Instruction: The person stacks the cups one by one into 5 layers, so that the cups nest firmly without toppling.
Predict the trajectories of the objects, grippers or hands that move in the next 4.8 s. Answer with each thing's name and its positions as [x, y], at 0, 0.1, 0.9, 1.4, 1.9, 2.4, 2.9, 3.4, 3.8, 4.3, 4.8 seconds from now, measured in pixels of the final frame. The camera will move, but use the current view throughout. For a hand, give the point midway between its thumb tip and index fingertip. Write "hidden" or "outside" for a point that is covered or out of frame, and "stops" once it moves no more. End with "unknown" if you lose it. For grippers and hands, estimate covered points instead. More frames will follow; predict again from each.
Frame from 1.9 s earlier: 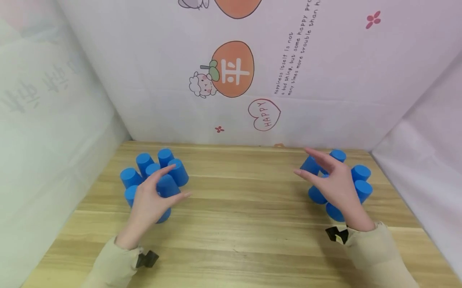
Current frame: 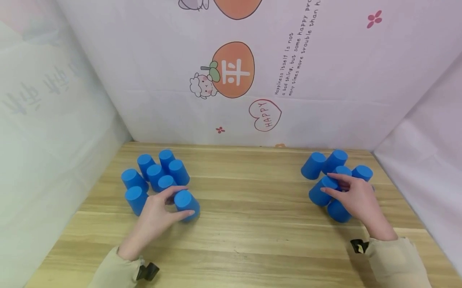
blue plastic cup: [187, 206] [191, 202] [217, 168] [216, 163] stops
blue plastic cup: [323, 191] [323, 191] [322, 191] [321, 191] [311, 183] [283, 178] [267, 174] [253, 165] [243, 164] [235, 162] [234, 162]
blue plastic cup: [167, 185] [167, 185] [167, 185] [167, 185] [167, 185] [167, 185] [167, 185] [170, 189] [180, 193] stops
left hand: [195, 199] [197, 197] [222, 162] [221, 157] [221, 156] [214, 157] [190, 172] [179, 179] [182, 185] stops
right hand: [330, 182] [330, 182] [329, 183] [329, 183] [320, 177] [294, 173] [276, 168] [261, 157] [249, 157] [239, 156] [238, 155]

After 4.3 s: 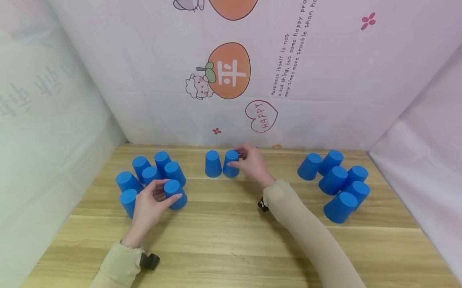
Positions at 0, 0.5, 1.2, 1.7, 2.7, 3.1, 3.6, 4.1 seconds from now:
blue plastic cup: [175, 194] [175, 195] [175, 194] [175, 194] [182, 194] [209, 189] [236, 169] [247, 152]
left hand: [179, 188] [179, 188] [179, 188] [179, 188] [185, 188] [214, 182] [239, 163] [251, 147]
right hand: [235, 157] [234, 156] [261, 147] [295, 146] [318, 156] stops

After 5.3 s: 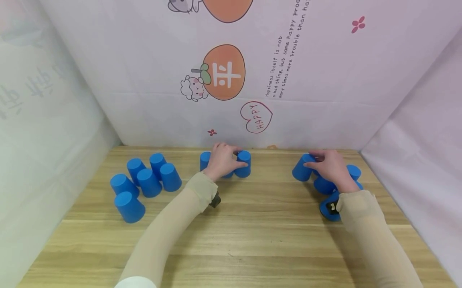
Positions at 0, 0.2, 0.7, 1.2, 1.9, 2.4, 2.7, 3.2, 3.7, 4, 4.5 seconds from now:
blue plastic cup: [303, 167] [303, 167] [301, 163] [294, 160] [279, 161] [270, 162] [267, 161] [261, 163] stops
left hand: [250, 158] [250, 158] [245, 152] [228, 152] [205, 162] [186, 171] [163, 177] [131, 187] [130, 196] [132, 197] [133, 199]
right hand: [311, 158] [312, 157] [310, 153] [303, 151] [288, 152] [277, 153] [273, 153] [267, 154] [266, 155] [269, 156] [289, 159]

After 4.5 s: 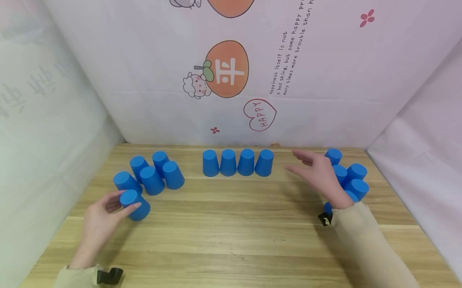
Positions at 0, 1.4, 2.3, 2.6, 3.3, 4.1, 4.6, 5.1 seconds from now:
blue plastic cup: [135, 205] [142, 202] [154, 200] [153, 200] [153, 200] [153, 199] [153, 200] [174, 190]
blue plastic cup: [348, 198] [340, 205] [340, 205] [334, 201] [301, 193] [284, 164] stops
left hand: [136, 197] [143, 195] [155, 194] [155, 194] [155, 194] [154, 194] [155, 194] [175, 185]
right hand: [294, 158] [345, 193] [346, 203] [340, 197] [308, 188] [291, 160] stops

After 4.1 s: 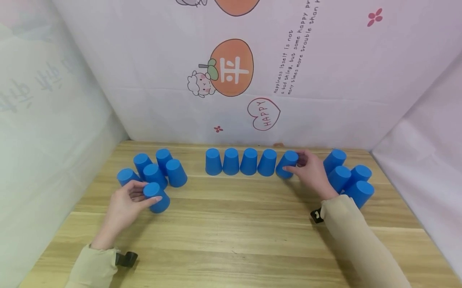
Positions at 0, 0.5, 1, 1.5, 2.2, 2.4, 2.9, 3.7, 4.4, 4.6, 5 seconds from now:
blue plastic cup: [156, 197] [156, 197] [177, 188] [207, 171] [218, 148] [219, 144] stops
blue plastic cup: [359, 194] [359, 194] [359, 194] [359, 194] [359, 194] [359, 194] [355, 197] [354, 198] [353, 193] [347, 191] [331, 182]
left hand: [158, 192] [158, 191] [178, 183] [210, 165] [223, 140] [224, 135] [227, 133] [208, 137] [182, 158] [183, 159] [185, 161]
right hand: [294, 160] [292, 160] [291, 160] [297, 162] [333, 170] [348, 173] [363, 181] [363, 188] [359, 184] [355, 183] [337, 175]

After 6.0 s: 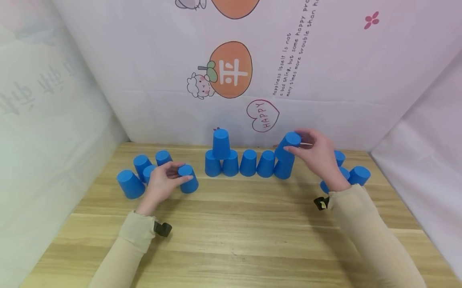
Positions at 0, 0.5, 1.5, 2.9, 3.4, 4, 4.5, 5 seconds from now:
blue plastic cup: [188, 178] [187, 178] [188, 178] [203, 175] [224, 171] [241, 131] [242, 118] [240, 140]
left hand: [192, 171] [192, 170] [192, 171] [205, 169] [226, 162] [242, 120] [245, 107] [249, 131]
right hand: [295, 139] [288, 136] [322, 143] [341, 170] stops

